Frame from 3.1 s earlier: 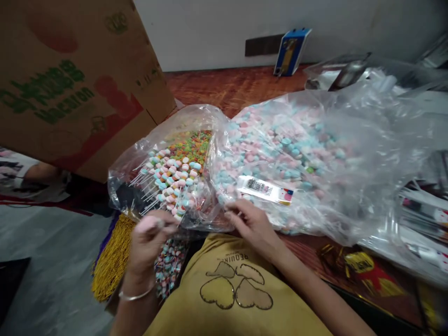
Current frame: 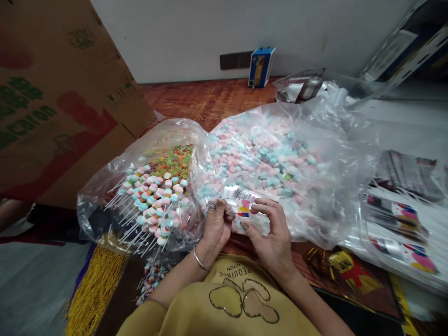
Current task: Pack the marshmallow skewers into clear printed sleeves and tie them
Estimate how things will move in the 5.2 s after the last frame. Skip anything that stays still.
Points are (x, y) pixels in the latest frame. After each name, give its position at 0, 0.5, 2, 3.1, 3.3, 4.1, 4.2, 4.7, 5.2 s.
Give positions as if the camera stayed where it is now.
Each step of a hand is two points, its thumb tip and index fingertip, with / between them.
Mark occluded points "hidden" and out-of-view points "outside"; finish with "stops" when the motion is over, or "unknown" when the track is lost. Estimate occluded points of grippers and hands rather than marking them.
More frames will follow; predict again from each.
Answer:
clear printed sleeve: (234, 204) (238, 209) (217, 216) (125, 238) (129, 227) (179, 204) (181, 206) (190, 208) (191, 210)
pastel marshmallow skewer: hidden hidden hidden (175, 203) (170, 205) (217, 216) (220, 218) (228, 222) (227, 227)
left hand: (224, 198)/(224, 211) (239, 207)/(236, 204) (206, 208)/(211, 211) (100, 246)/(118, 244) (106, 232)/(123, 229) (171, 203)/(174, 206) (172, 205)/(175, 208) (180, 205)/(183, 205) (187, 208)/(189, 208)
right hand: (245, 219)/(252, 211) (247, 215)/(243, 216) (223, 233)/(218, 222) (174, 207)/(177, 215) (177, 207)/(175, 211) (241, 234)/(232, 230) (245, 237)/(236, 232) (255, 241)/(243, 236) (256, 245)/(247, 242)

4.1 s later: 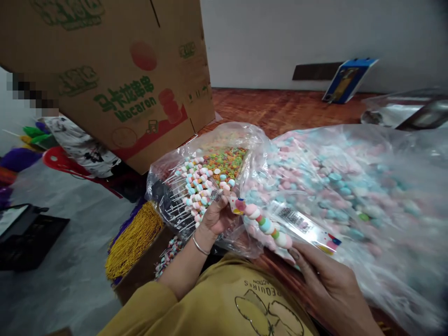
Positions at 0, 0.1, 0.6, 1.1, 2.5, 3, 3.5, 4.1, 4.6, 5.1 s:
clear printed sleeve: (232, 199) (236, 202) (242, 206) (245, 209) (257, 211) (261, 210) (266, 210) (277, 205) (283, 200) (288, 206)
pastel marshmallow skewer: (267, 225) (270, 228) (279, 235) (275, 240) (289, 249) (289, 237) (293, 238) (285, 228) (291, 225) (293, 224)
left hand: (228, 195)/(224, 199) (230, 198)/(226, 201) (236, 200)/(232, 201) (244, 205)/(240, 206) (255, 202)/(253, 204) (259, 204)/(254, 205) (268, 203)/(261, 204) (289, 198)/(282, 195) (294, 201)/(297, 209) (289, 195)/(298, 195)
right hand: (293, 255)/(281, 246) (298, 260)/(287, 250) (312, 270)/(294, 258) (312, 275)/(297, 266) (314, 276)/(306, 291) (313, 270)/(308, 279) (319, 276)/(310, 268) (299, 260)/(289, 259) (306, 249)/(296, 255) (310, 249)/(299, 256)

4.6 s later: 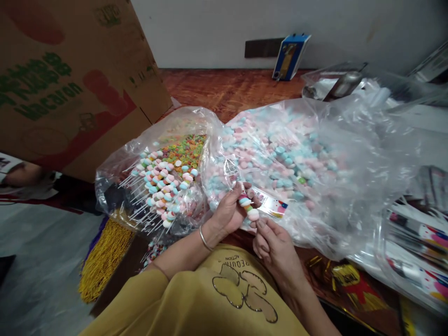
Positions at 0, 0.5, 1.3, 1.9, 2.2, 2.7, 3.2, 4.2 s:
clear printed sleeve: (234, 182) (238, 187) (237, 186) (241, 187) (243, 189) (245, 189) (237, 178) (239, 183)
pastel marshmallow skewer: (246, 203) (247, 201) (243, 198) (246, 196) (246, 196) (249, 198) (246, 190) (246, 194)
left hand: (242, 181)/(248, 187) (236, 176)/(248, 174) (239, 168)/(241, 177) (241, 168)/(244, 183) (243, 168)/(245, 184) (250, 171)/(250, 189) (240, 168)/(241, 168) (237, 162)/(243, 176)
right hand: (258, 220)/(252, 227) (260, 219)/(254, 228) (260, 225)/(253, 238) (262, 220)/(251, 231) (256, 224)/(252, 219) (257, 219)/(250, 224) stops

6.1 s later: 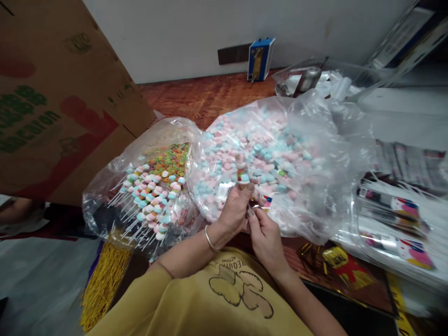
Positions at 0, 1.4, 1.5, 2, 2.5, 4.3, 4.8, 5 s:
clear printed sleeve: (244, 179) (253, 183) (252, 178) (252, 181) (253, 182) (248, 181) stops
pastel marshmallow skewer: (244, 182) (253, 185) (253, 180) (252, 183) (253, 184) (248, 181) stops
left hand: (248, 177)/(250, 178) (252, 204)/(257, 208) (258, 211)/(262, 216) (249, 198)/(255, 196) (250, 199)/(253, 201) (268, 207)/(260, 204) (262, 204)/(256, 202) (264, 204)/(257, 202)
right hand: (250, 212)/(248, 224) (259, 217)/(255, 212) (259, 216)/(254, 214) (260, 214)/(259, 209) (258, 214)/(258, 208) (266, 206)/(264, 214) (264, 207)/(263, 208) (262, 210)/(260, 209)

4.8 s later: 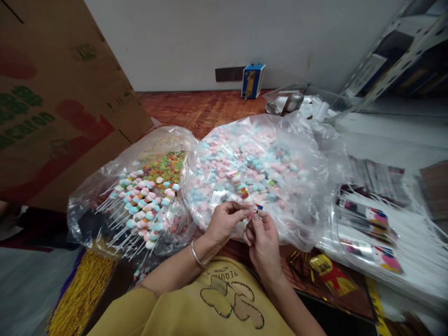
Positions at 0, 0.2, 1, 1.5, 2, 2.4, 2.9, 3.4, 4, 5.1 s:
clear printed sleeve: (242, 189) (239, 187) (242, 202) (247, 197) (248, 203) (249, 199) (247, 198) (268, 210) (267, 210) (266, 214)
pastel marshmallow skewer: (242, 189) (239, 187) (243, 204) (247, 198) (248, 203) (249, 200) (247, 199) (266, 210) (265, 210) (265, 214)
gold twist tie: hidden hidden hidden hidden hidden hidden (278, 257) (281, 248) (278, 254) (274, 260)
left hand: (254, 211)/(248, 209) (255, 211)/(250, 209) (256, 236)/(255, 233) (259, 230)/(252, 225) (257, 230)/(252, 229) (257, 231)/(251, 226) (255, 227)/(249, 224) (248, 219)/(253, 221) (245, 215)/(251, 218) (245, 219)/(251, 220)
right hand: (255, 213)/(254, 215) (254, 216)/(252, 216) (254, 237)/(250, 240) (299, 278)/(296, 282) (290, 269)/(286, 277) (289, 269)/(284, 271) (289, 260)/(286, 264) (285, 267)/(278, 265) (285, 269)/(279, 267) (275, 264)/(273, 268)

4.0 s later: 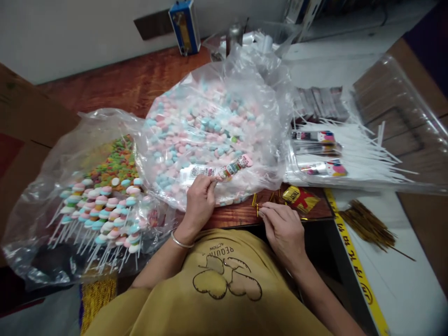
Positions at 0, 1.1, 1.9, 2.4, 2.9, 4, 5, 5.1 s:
clear printed sleeve: (233, 168) (235, 172) (255, 187) (253, 174) (245, 170) (214, 201) (75, 331) (126, 296)
pastel marshmallow skewer: (232, 169) (233, 173) (254, 187) (252, 175) (244, 171) (214, 201) (76, 332) (127, 297)
gold twist tie: (255, 203) (256, 209) (240, 185) (235, 190) (233, 188) (223, 197) hidden hidden
left hand: (215, 182)/(222, 181) (217, 185)/(223, 184) (232, 199)/(237, 202) (233, 190)/(236, 190) (234, 187)/(233, 188) (212, 212)/(229, 205) (100, 311)/(99, 320) (122, 304)/(114, 317)
right hand: (263, 213)/(259, 213) (256, 212)/(257, 216) (243, 190)/(246, 196) (239, 196)/(238, 200) (233, 190)/(232, 190) (225, 197)/(226, 205) (208, 168)/(209, 168) (211, 170)/(212, 165)

